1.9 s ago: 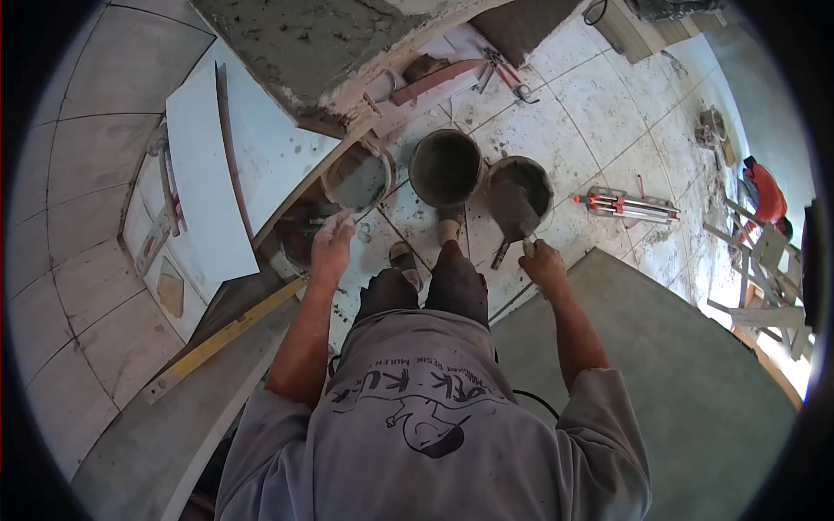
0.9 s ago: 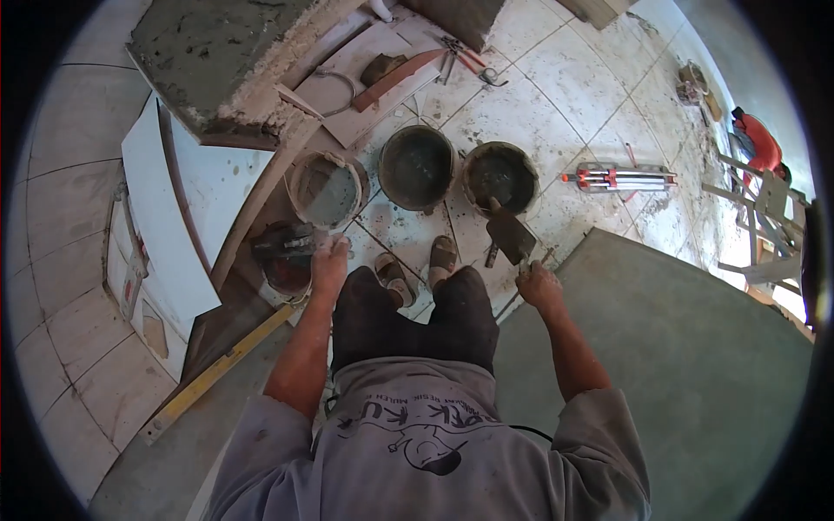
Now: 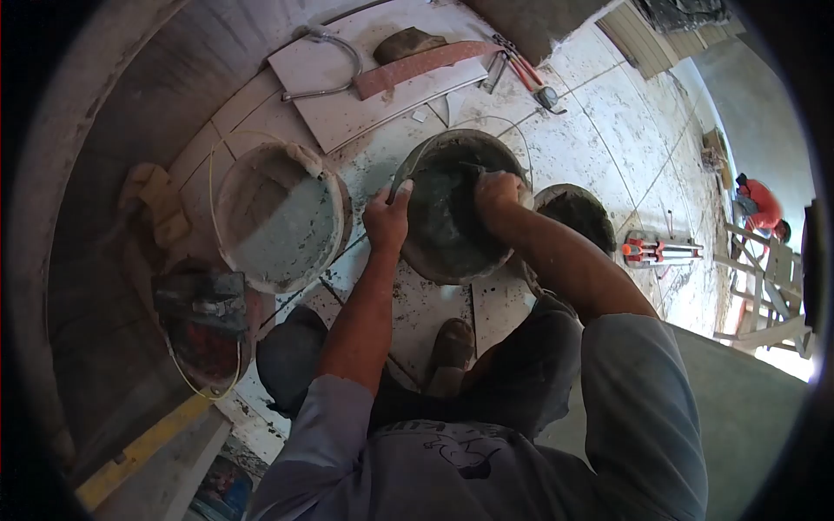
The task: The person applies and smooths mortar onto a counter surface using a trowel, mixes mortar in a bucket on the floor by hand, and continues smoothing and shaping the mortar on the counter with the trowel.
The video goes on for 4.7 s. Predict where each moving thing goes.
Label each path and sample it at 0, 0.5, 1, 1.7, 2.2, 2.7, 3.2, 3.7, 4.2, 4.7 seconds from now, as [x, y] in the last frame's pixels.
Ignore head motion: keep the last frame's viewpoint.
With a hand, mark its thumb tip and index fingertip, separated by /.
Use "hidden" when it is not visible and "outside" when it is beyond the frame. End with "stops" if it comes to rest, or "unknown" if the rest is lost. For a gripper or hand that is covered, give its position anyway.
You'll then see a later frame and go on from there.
mortar trowel with wooden handle: [467, 176] [465, 254] [441, 263] [439, 249] [472, 227] hidden hidden hidden hidden hidden
dark mortar bucket: [459, 207] [462, 229] [464, 233] [460, 223] [445, 211] stops
left hand: [408, 184]/[395, 190] [410, 197]/[401, 197] [413, 205]/[406, 202] [406, 213]/[388, 209] [365, 201]/[358, 208] [348, 203]/[352, 195] [288, 237]/[306, 221] [332, 218]/[352, 217] [307, 464]/[360, 418] unknown
right hand: [487, 197]/[490, 189] [480, 282]/[480, 277] [435, 307]/[434, 299] [424, 285]/[424, 287] [466, 281]/[465, 269] unknown

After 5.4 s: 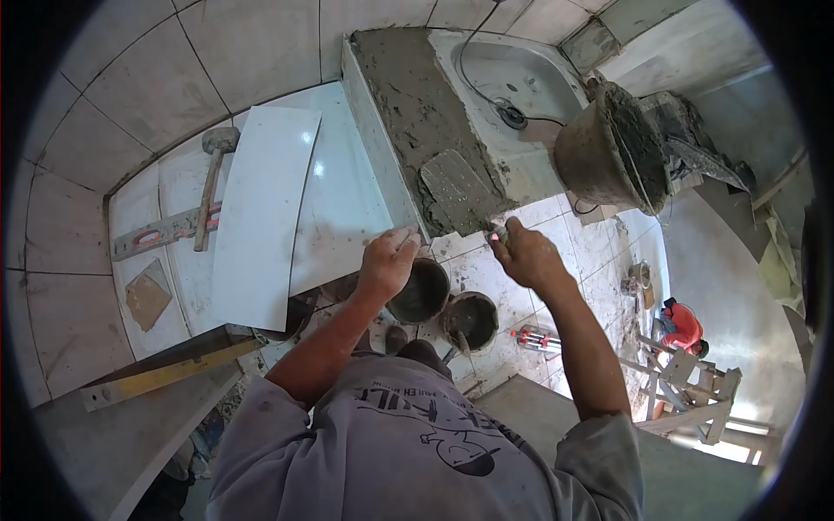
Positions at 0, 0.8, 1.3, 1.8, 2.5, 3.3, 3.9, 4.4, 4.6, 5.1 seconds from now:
mortar trowel with wooden handle: [467, 198] [475, 182] [460, 182] [464, 167] [479, 202] [502, 229] [511, 202] [516, 222] [506, 237] [510, 229]
left hand: [415, 246]/[414, 241] [404, 248]/[395, 234] [417, 248]/[413, 238] [414, 241]/[412, 230] stops
right hand: [496, 244]/[514, 234] [527, 215]/[537, 196] [513, 200]/[521, 185] [506, 194]/[513, 183] [494, 255]/[511, 248] [521, 286]/[538, 281] [534, 244]/[547, 242] [524, 266]/[539, 267] [510, 285]/[523, 286] [521, 270]/[527, 274]

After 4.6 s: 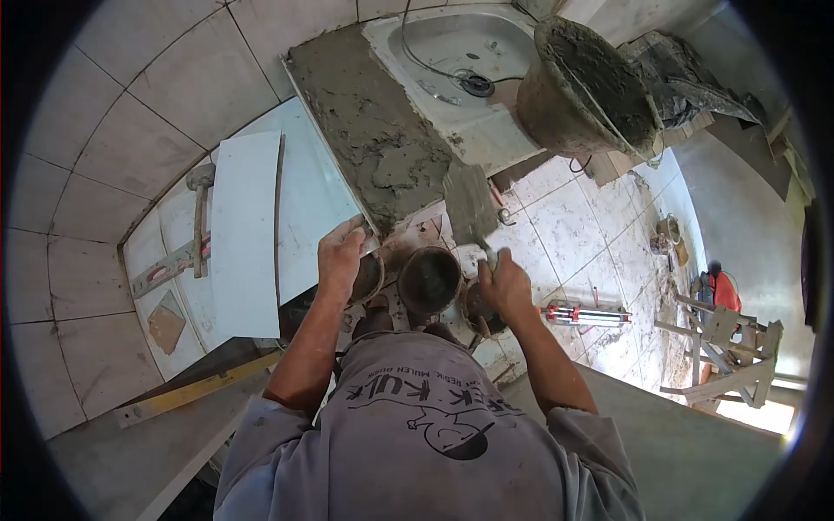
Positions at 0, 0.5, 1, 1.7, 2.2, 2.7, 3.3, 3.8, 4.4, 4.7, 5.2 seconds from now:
mortar trowel with wooden handle: [472, 212] [463, 203] [391, 224] [422, 209] [350, 243] [425, 236] [425, 267] [433, 236] [437, 242] [476, 216] [435, 143]
left hand: [360, 231]/[363, 219] [359, 236]/[362, 223] [315, 220]/[344, 215] [307, 220]/[350, 215] [306, 219]/[347, 211] [305, 216]/[350, 214] [323, 218]/[356, 222] [309, 216]/[342, 216] [305, 216]/[336, 217] [315, 223]/[347, 220] [290, 205]/[322, 194]
right hand: [483, 263]/[501, 262] [479, 246]/[495, 248] [423, 266]/[451, 256] [433, 259]/[453, 255] [373, 292]/[407, 281] [421, 293]/[440, 286] [427, 309]/[442, 306] [437, 282]/[452, 280] [444, 287]/[458, 280] [480, 272]/[498, 270] [480, 163]/[498, 164]

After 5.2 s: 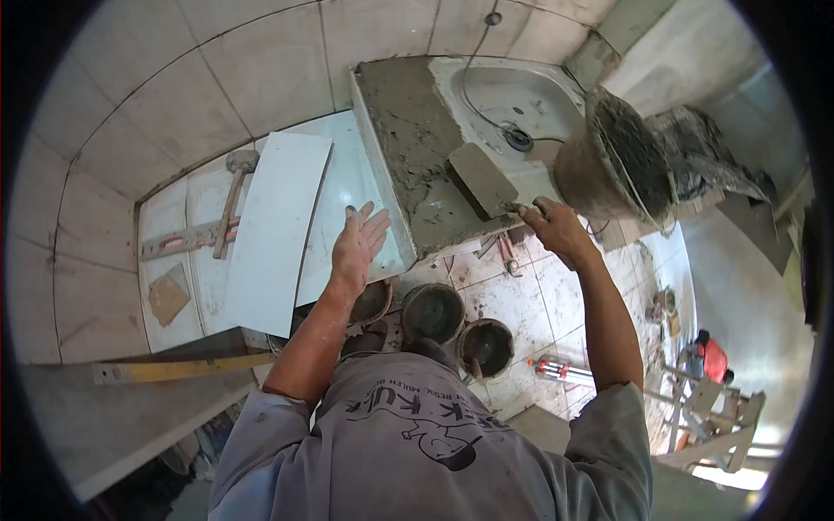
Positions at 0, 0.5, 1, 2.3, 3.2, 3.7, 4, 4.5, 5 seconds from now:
mortar trowel with wooden handle: [487, 186] [438, 187] [435, 247] [466, 159] [462, 168] [430, 143] [427, 115] [447, 137] [473, 183]
left hand: [347, 210]/[371, 209] [345, 208]/[372, 209] [338, 196]/[372, 203] unknown
right hand: [525, 211]/[537, 215] [474, 200]/[488, 199] [481, 261]/[500, 258] [496, 183]/[515, 181] [500, 197]/[519, 193] [472, 153]/[485, 144] [461, 124]/[476, 118] [482, 142]/[499, 148] [508, 198]/[525, 206]

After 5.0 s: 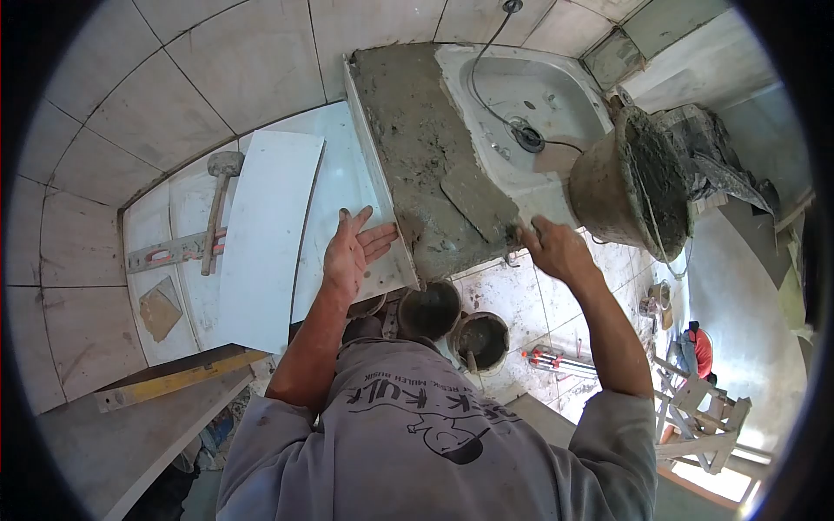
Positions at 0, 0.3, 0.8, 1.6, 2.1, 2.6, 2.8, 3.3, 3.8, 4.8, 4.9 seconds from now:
mortar trowel with wooden handle: [485, 208] [509, 253] [458, 151] [482, 134] [491, 174] [534, 225] [522, 231] [486, 272] [518, 297] [509, 298] [510, 305]
right hand: [523, 231]/[540, 236] [550, 279]/[566, 278] [504, 170]/[519, 162] [520, 162]/[539, 165] [533, 201]/[528, 222] [552, 268]/[544, 284] [530, 281]/[528, 288] [490, 315]/[499, 315] [533, 341]/[537, 342] [517, 338]/[524, 335] [517, 345]/[524, 341]

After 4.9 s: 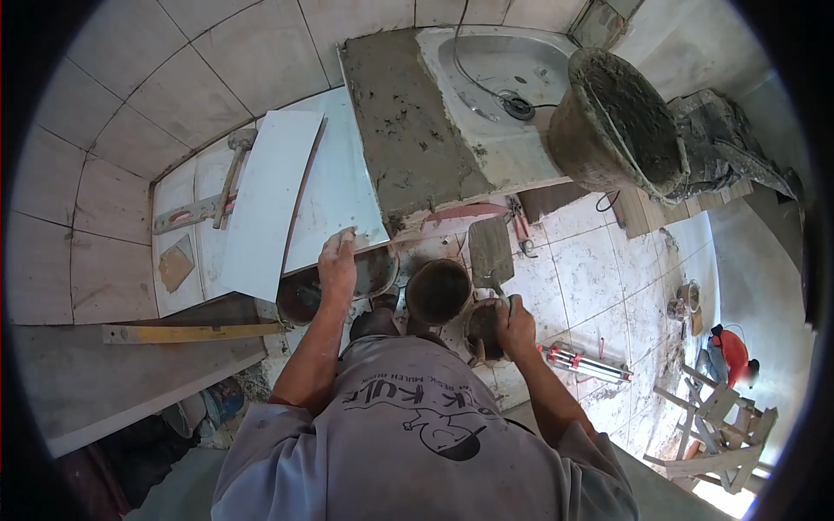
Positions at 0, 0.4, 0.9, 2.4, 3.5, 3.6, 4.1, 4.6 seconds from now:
mortar trowel with wooden handle: [491, 258] [449, 251] [497, 184] [424, 90] [529, 242] [526, 284] [451, 298] [448, 275]
left hand: [346, 235]/[350, 231] [345, 245]/[346, 240] [342, 207]/[343, 203] [333, 128]/[340, 133] [328, 198]/[341, 214] [339, 234]/[351, 250] [408, 300]/[404, 296] [412, 278]/[412, 282]
right hand: [499, 301]/[509, 300] [457, 294]/[470, 291] [528, 234]/[547, 232] [456, 111]/[474, 106] [535, 301]/[551, 301] [524, 335]/[538, 332] [459, 316]/[463, 311] [446, 283]/[451, 279]

